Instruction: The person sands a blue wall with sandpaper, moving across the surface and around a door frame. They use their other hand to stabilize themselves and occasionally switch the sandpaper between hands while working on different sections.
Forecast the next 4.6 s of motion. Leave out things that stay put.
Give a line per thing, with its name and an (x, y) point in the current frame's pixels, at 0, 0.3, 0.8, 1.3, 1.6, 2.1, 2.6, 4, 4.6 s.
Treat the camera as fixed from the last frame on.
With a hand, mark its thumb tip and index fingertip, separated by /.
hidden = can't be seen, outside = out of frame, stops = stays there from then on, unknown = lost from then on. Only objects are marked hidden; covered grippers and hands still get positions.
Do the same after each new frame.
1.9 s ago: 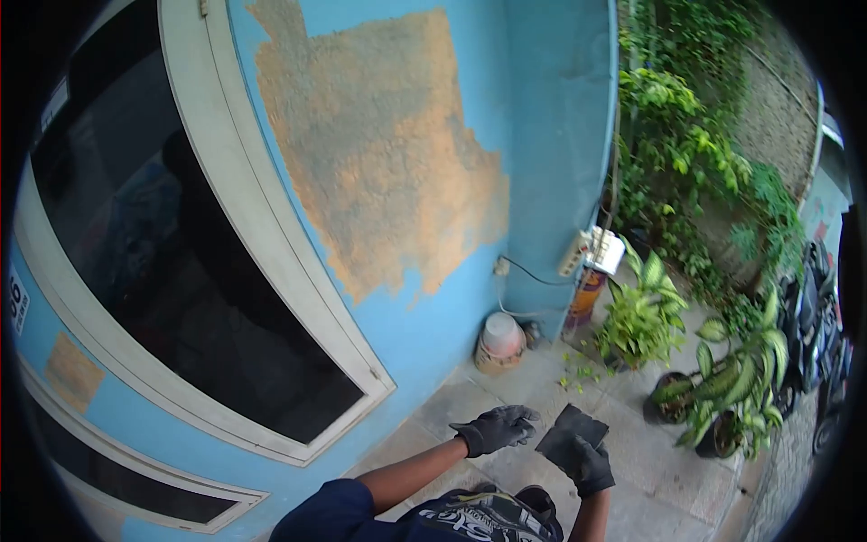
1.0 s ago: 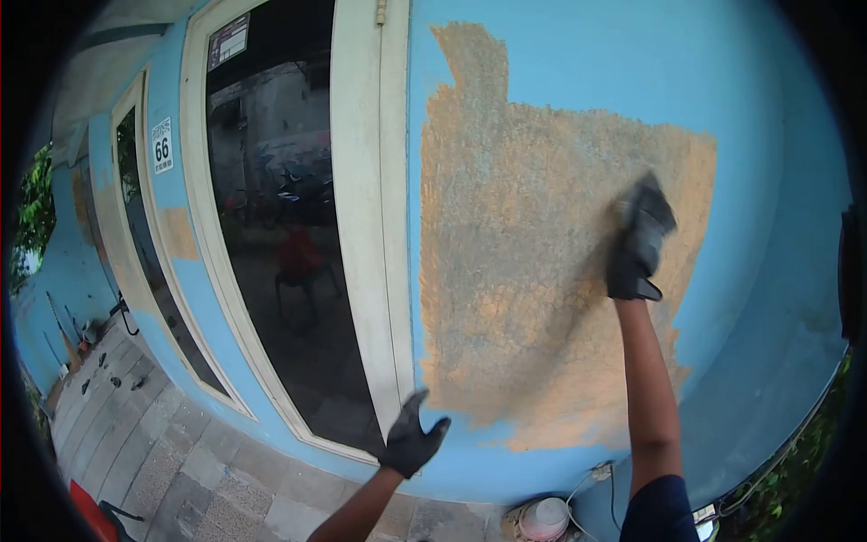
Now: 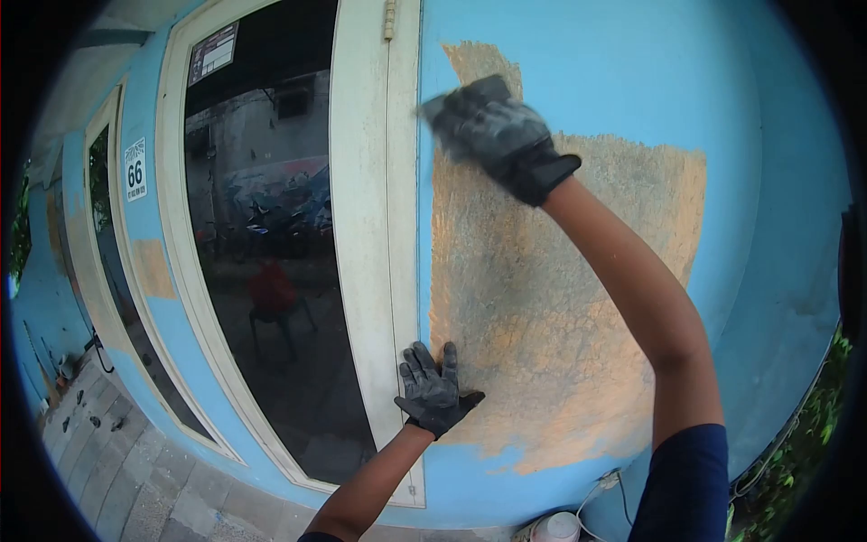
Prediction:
dark sandpaper sheet: (469, 117) (492, 73) (487, 58) (484, 47) (512, 51) (486, 48) (509, 56) (490, 99) (473, 148)
right hand: (491, 100)/(488, 96) (469, 80)/(461, 66) (467, 77)/(462, 68) (452, 61)/(457, 54) (465, 66)/(464, 51) (459, 62)/(458, 44) (480, 82)/(476, 67) (480, 107)/(478, 94) (471, 137)/(454, 113)

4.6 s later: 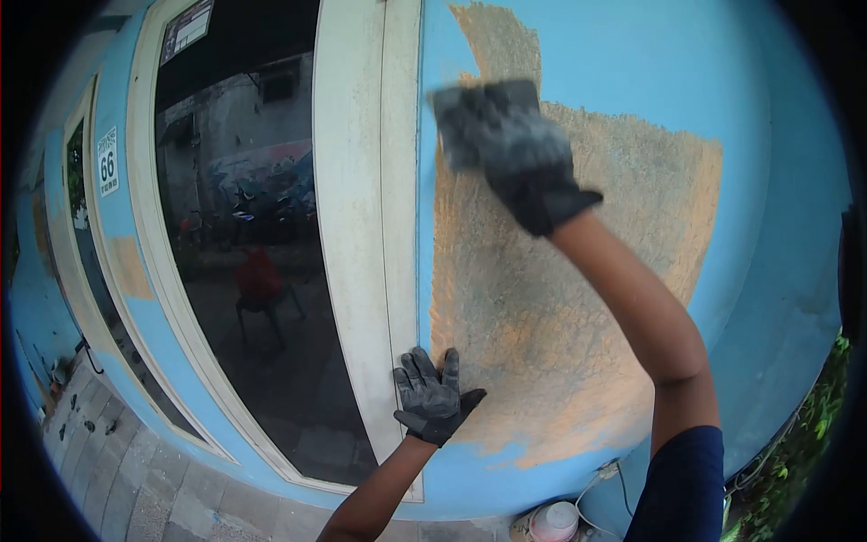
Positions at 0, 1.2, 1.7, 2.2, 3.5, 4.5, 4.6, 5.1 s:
dark sandpaper sheet: (485, 121) (523, 32) (516, 84) (537, 35) (487, 118) (617, 118) (615, 120) (659, 146)
right hand: (483, 108)/(463, 79) (493, 54)/(482, 40) (521, 98)/(497, 78) (530, 42)/(520, 14) (495, 123)/(478, 95) (597, 125)/(600, 96) (592, 135)/(595, 98) (640, 157)/(644, 127)

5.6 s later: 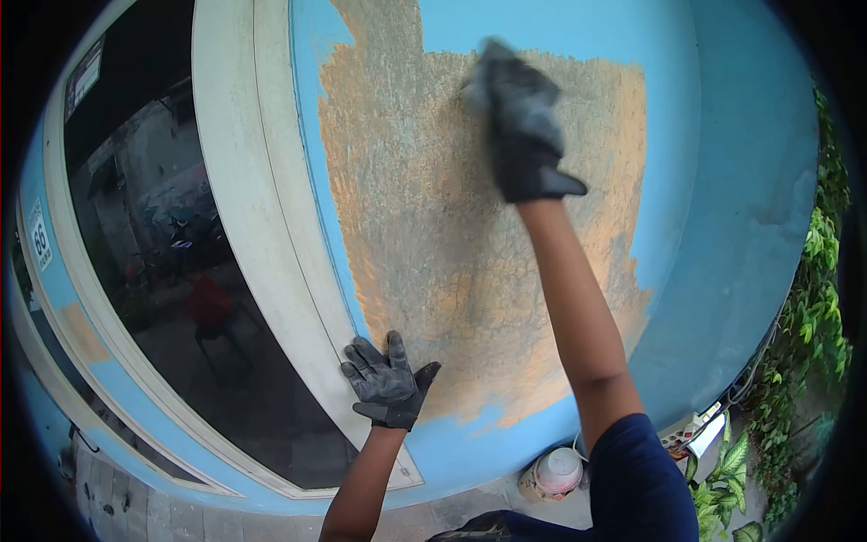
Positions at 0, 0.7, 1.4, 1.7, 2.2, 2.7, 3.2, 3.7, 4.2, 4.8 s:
dark sandpaper sheet: (508, 81) (536, 65) (419, 140) (612, 68) (651, 90) (634, 85) (617, 81) (582, 124) (610, 111) (638, 99)
left hand: (436, 365)/(387, 332) (436, 367)/(387, 332) (436, 365)/(390, 329) (436, 366)/(389, 330) (435, 366)/(389, 330) (440, 373)/(375, 334) (442, 359)/(367, 346) (433, 356)/(371, 342) (422, 353)/(363, 349) (423, 352)/(363, 350)
right hand: (497, 106)/(486, 67) (515, 83)/(514, 52) (444, 137)/(436, 114) (599, 76)/(601, 50) (634, 100)/(634, 82) (642, 99)/(643, 78) (615, 105)/(612, 79) (611, 107)/(606, 84) (648, 91)/(639, 70) (644, 112)/(636, 88)

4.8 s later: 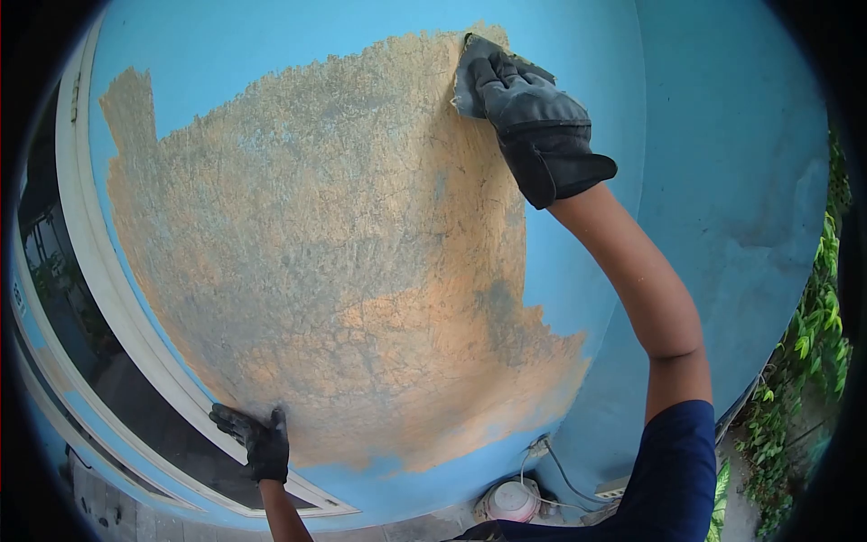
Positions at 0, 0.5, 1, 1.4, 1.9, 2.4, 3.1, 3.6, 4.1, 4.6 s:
dark sandpaper sheet: (490, 76) (485, 54) (478, 53) (471, 51) (472, 47) (507, 21) (447, 74) (490, 61) (389, 135) (388, 130)
right hand: (506, 94)/(484, 58) (490, 74)/(495, 75) (500, 60)/(478, 38) (495, 57)/(467, 32) (498, 53)/(478, 30) (506, 41)/(491, 19) (469, 69)/(449, 35) (493, 81)/(473, 57) (417, 132)/(401, 111) (407, 139)/(382, 103)

